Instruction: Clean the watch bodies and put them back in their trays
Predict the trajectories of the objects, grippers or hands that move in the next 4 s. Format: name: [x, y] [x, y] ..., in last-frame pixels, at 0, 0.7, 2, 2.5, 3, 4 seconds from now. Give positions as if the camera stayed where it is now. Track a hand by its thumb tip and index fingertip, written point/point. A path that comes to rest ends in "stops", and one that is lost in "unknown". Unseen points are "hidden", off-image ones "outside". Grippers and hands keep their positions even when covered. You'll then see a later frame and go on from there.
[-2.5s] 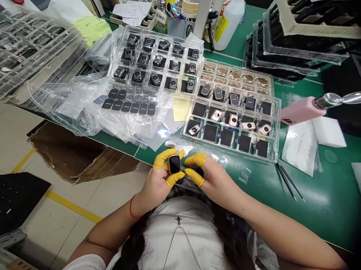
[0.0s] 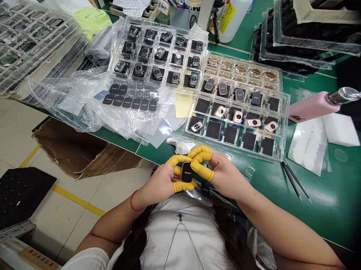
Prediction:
rose-gold watch body: [187, 173] [186, 171] [202, 104] stops
nearly empty clear sticker sheet: [196, 194] [196, 193] [169, 145] [107, 176] hidden hidden
clear sheet of black screen stickers: [130, 99] [130, 99] [130, 99] [130, 99] [126, 96] [169, 213]
left hand: [196, 188]/[192, 163] [196, 186]/[191, 162] [142, 141]/[132, 120] [59, 159]/[48, 145] [51, 141]/[29, 132] [150, 187]/[155, 182]
right hand: [190, 164]/[193, 171] [191, 163]/[192, 169] [179, 142]/[172, 130] [108, 213]/[108, 195] [146, 107]/[146, 112] [184, 196]/[169, 187]

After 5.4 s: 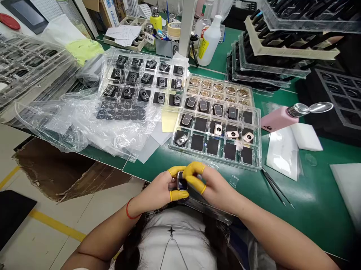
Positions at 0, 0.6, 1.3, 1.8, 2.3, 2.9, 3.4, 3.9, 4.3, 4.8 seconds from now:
rose-gold watch body: [182, 181] [171, 179] [173, 183] [137, 182] [81, 180] [95, 185] [139, 179] [176, 181] [177, 184] [175, 181]
clear tray of rose-gold watches: [217, 129] [217, 129] [217, 129] [217, 129] [217, 129] [224, 120] [221, 105] stops
white wiping cloth: hidden hidden hidden hidden hidden hidden [211, 131] [204, 137] [177, 175] [190, 150]
clear sheet of black screen stickers: [200, 206] [187, 202] [195, 210] [166, 210] [135, 210] [137, 215] [161, 215] [182, 218] [189, 212] [195, 218]
left hand: [188, 196]/[191, 171] [177, 192]/[176, 166] [179, 194]/[175, 173] unknown
right hand: [190, 173]/[190, 179] [195, 186]/[183, 178] [281, 143]/[280, 137] outside/[356, 148] [256, 141]/[247, 136] [213, 139]/[208, 138] [212, 130]/[212, 131] [206, 144]/[202, 145] [179, 185]/[171, 186] [197, 162]/[192, 159]

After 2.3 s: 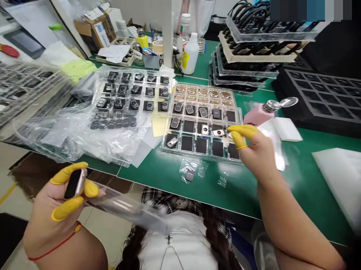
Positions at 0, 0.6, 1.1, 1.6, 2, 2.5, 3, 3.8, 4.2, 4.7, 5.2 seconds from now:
rose-gold watch body: [75, 184] [85, 191] [127, 183] [162, 180] [164, 181] [159, 178] [161, 181] [155, 175] [156, 177] [159, 173] [162, 181]
clear tray of rose-gold watches: [203, 129] [208, 119] [206, 105] stops
white wiping cloth: hidden hidden [201, 130] [195, 137] [171, 175] [182, 150] stops
clear sheet of black screen stickers: [127, 208] [131, 214] [154, 211] [174, 212] [180, 208] [184, 210] [187, 214] [175, 193] [180, 197] [182, 205] [184, 230]
left hand: [90, 184]/[85, 169] [104, 194]/[99, 173] [139, 191]/[135, 171] [172, 192]/[169, 171] [174, 192]/[172, 171] [170, 192]/[170, 170] [173, 198]/[172, 173] [165, 186]/[161, 165] [164, 186]/[161, 167] [168, 183]/[164, 164] [171, 194]/[170, 170]
right hand: [233, 135]/[226, 132] [198, 138]/[194, 138] [199, 131]/[200, 131] [195, 144]/[191, 145] [168, 182]/[160, 183] [183, 159]/[178, 157] [177, 183]/[172, 190] [183, 187]/[176, 175] [181, 177]/[174, 177] [177, 178]/[179, 182] [172, 194]/[179, 199]

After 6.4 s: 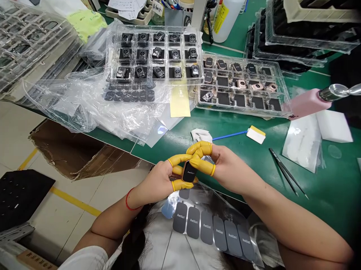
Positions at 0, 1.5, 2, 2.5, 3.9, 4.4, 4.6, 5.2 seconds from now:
rose-gold watch body: [190, 172] [225, 78] stops
rose-gold watch body: [241, 84] [243, 74] [246, 82] [190, 160] [182, 158] [171, 149] [172, 149] [184, 165]
white wiping cloth: [201, 136] [201, 136] [201, 136] [201, 136] [188, 137] stops
clear sheet of black screen stickers: [209, 225] [209, 185] [220, 188] [214, 196] [211, 190] [186, 176] [187, 181] [204, 200]
left hand: [195, 186]/[195, 159] [198, 159]/[201, 146] [202, 153]/[202, 143] [201, 174]/[199, 150] [189, 168]/[186, 149] [182, 159]/[175, 140] [183, 159]/[176, 142] [191, 177]/[189, 154]
right hand: [188, 160]/[191, 167] [239, 67]/[236, 72] [239, 88]/[238, 78] [197, 163]/[196, 169] [197, 144]/[194, 139] [186, 165]/[183, 163] [192, 172]/[187, 173] [199, 150]/[200, 155]

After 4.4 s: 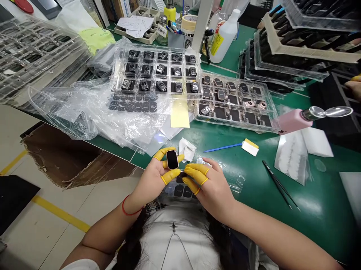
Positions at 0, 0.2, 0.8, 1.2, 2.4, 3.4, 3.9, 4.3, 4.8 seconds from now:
rose-gold watch body: [172, 160] [172, 159] [184, 176] [183, 176] [191, 187] [190, 185] [189, 184] [189, 185] [243, 91]
clear sheet of black screen stickers: [186, 187] [187, 192] [204, 212] [204, 212] [216, 219] [208, 218] [202, 215] [210, 214] [214, 193]
black screen sticker: hidden hidden [198, 167] [190, 177] [191, 138] [190, 185] [189, 184] [189, 185] [243, 91]
left hand: [182, 170]/[175, 151] [184, 170]/[176, 152] [191, 188]/[188, 165] [191, 190]/[189, 167] [198, 204]/[197, 179] [195, 200]/[196, 174] [195, 198]/[196, 174] [195, 195]/[199, 175] [197, 174]/[198, 159]
right hand: [186, 176]/[183, 173] [192, 183]/[188, 184] [199, 162]/[200, 167] [190, 166]/[194, 174] [196, 134]/[194, 138] [190, 177]/[191, 183] [192, 176]/[191, 180] [185, 175]/[192, 181] [247, 87]/[244, 87]

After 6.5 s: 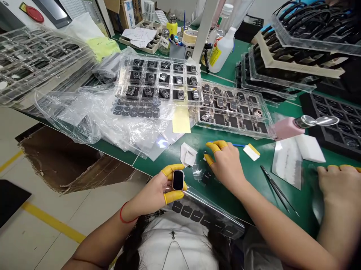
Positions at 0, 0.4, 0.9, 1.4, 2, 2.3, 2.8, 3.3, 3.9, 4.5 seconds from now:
rose-gold watch body: [178, 180] [177, 175] [182, 176] [182, 181] [179, 184] [182, 184] [180, 182] [199, 169] [153, 149] [146, 145]
white wiping cloth: [188, 154] [174, 182] [178, 185] [186, 158] [172, 176] [179, 164] [192, 151] [200, 149] [208, 148] [208, 148]
clear sheet of black screen stickers: [206, 216] [204, 215] [190, 207] [206, 205] [193, 210] [204, 211] [205, 210] [221, 208] [185, 167] [173, 168]
blue plastic stick: [234, 145] [226, 137] stops
left hand: [185, 192]/[184, 168] [185, 192]/[183, 172] [186, 189]/[187, 171] [187, 192]/[186, 172] [183, 194]/[186, 175] [187, 197]/[187, 181] [186, 195]/[183, 173] [203, 179]/[190, 156] [161, 153]/[155, 144] [155, 151]/[149, 142]
right hand: [203, 154]/[202, 147] [184, 178]/[181, 178] [182, 183]/[178, 183] [187, 162]/[187, 165] [180, 184]/[172, 184] [184, 171]/[178, 172] [195, 158]/[194, 159] [213, 145]/[216, 149] [200, 59]/[202, 59] [213, 46]/[210, 46]

